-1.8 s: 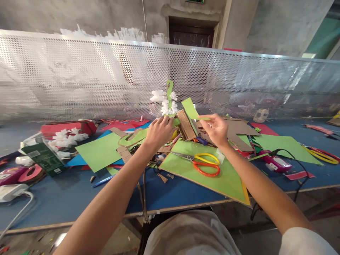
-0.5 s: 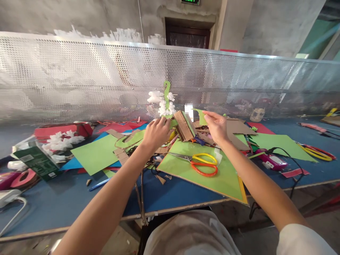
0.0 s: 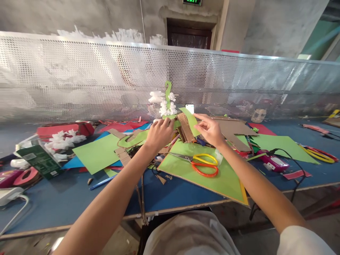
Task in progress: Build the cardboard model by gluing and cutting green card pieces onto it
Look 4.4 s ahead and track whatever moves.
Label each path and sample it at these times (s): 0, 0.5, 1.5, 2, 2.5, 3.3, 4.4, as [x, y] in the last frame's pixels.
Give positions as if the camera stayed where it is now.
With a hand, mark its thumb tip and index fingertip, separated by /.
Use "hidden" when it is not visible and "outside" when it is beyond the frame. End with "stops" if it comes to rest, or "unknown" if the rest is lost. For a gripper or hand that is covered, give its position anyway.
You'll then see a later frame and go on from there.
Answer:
light green card strip: [191, 121] [186, 126] [186, 127] [186, 127] [187, 128] [185, 128] [182, 127]
right hand: [194, 126]/[192, 115] [190, 130]/[185, 122] [189, 132]/[185, 127] [189, 131]/[185, 127] [192, 130]/[186, 121] [193, 142]/[185, 142] [190, 146]/[180, 140]

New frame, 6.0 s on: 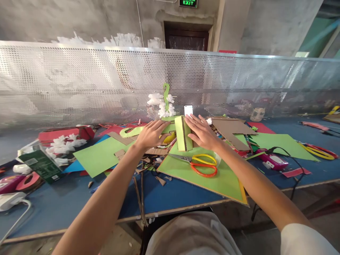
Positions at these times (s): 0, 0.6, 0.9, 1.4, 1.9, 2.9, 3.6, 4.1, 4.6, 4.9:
light green card strip: [180, 133] [174, 132] [174, 132] [173, 132] [173, 131] [165, 123] [153, 120] [143, 114] [151, 115] [153, 115]
cardboard model with long green hooked arm: [181, 132] [179, 130] [180, 125] [180, 126] [177, 129] [170, 123] [157, 119] [147, 114] [154, 114] [156, 114]
scissors with orange and yellow handles: [197, 163] [197, 163] [197, 163] [197, 163] [197, 163] [197, 163] [199, 163] [188, 143] stops
left hand: [169, 132]/[170, 122] [164, 130]/[165, 121] [166, 129]/[167, 123] [166, 128]/[166, 127] [162, 128]/[162, 125] [155, 115]/[152, 120] [141, 115]/[140, 120] [130, 111]/[132, 117] [137, 111]/[138, 117] [139, 111]/[140, 116]
right hand: [188, 134]/[183, 118] [191, 128]/[192, 122] [191, 129]/[192, 131] [194, 128]/[192, 128] [189, 134]/[192, 134] [190, 130]/[190, 130] [199, 164]/[194, 157] [183, 147]/[184, 140] [180, 142]/[183, 141] [179, 139]/[183, 141]

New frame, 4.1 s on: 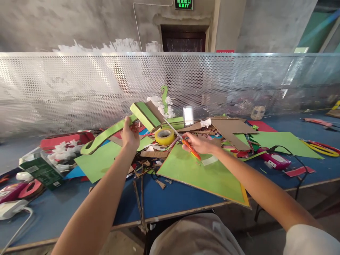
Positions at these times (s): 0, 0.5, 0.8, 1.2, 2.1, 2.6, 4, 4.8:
light green card strip: [141, 118] [149, 118] [151, 118] [151, 118] [151, 120] [149, 120] [153, 121] [154, 120]
cardboard model with long green hooked arm: [146, 117] [153, 117] [154, 117] [155, 117] [154, 118] [153, 119] [156, 119] [157, 120]
left hand: [128, 115]/[130, 121] [135, 115]/[137, 121] [137, 115]/[139, 120] [137, 116]/[139, 121] [137, 116]/[140, 120] [137, 118]/[141, 122] [141, 118]/[144, 121] [142, 119]/[146, 121]
right hand: [182, 149]/[183, 142] [179, 144]/[182, 143] [177, 142]/[183, 143] [178, 141]/[183, 143] [178, 141]/[183, 143] [178, 142]/[184, 144] [179, 142]/[183, 143] [180, 140]/[185, 143]

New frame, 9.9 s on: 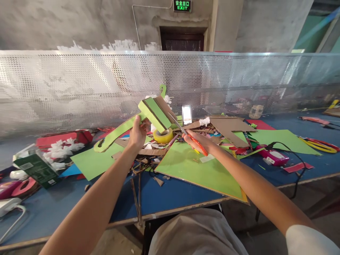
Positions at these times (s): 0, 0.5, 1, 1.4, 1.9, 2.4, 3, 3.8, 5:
left hand: [138, 115]/[143, 119] [139, 114]/[145, 120] [138, 115]/[143, 120] [139, 115]/[144, 120] [139, 115]/[144, 121] [140, 116]/[145, 120] [140, 116]/[147, 121] [139, 116]/[145, 120] [142, 115]/[149, 122]

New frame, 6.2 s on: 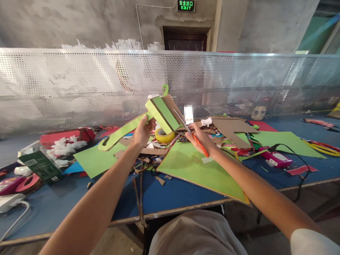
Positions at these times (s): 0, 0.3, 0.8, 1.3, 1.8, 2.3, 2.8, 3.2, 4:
light green card strip: [158, 117] [158, 117] [159, 118] [160, 118] [160, 117] [161, 117] [164, 118] stops
left hand: [145, 114]/[151, 122] [145, 114]/[151, 121] [146, 115]/[152, 122] [146, 115]/[153, 122] [147, 114]/[153, 121] [147, 113]/[154, 121] [151, 115]/[158, 123] stops
right hand: [185, 133]/[187, 131] [185, 134]/[186, 122] [185, 134]/[182, 123] [185, 135]/[184, 122] [186, 133]/[188, 120] [186, 132]/[187, 122] [187, 130]/[189, 118] [187, 130]/[190, 118] [186, 132]/[184, 120]

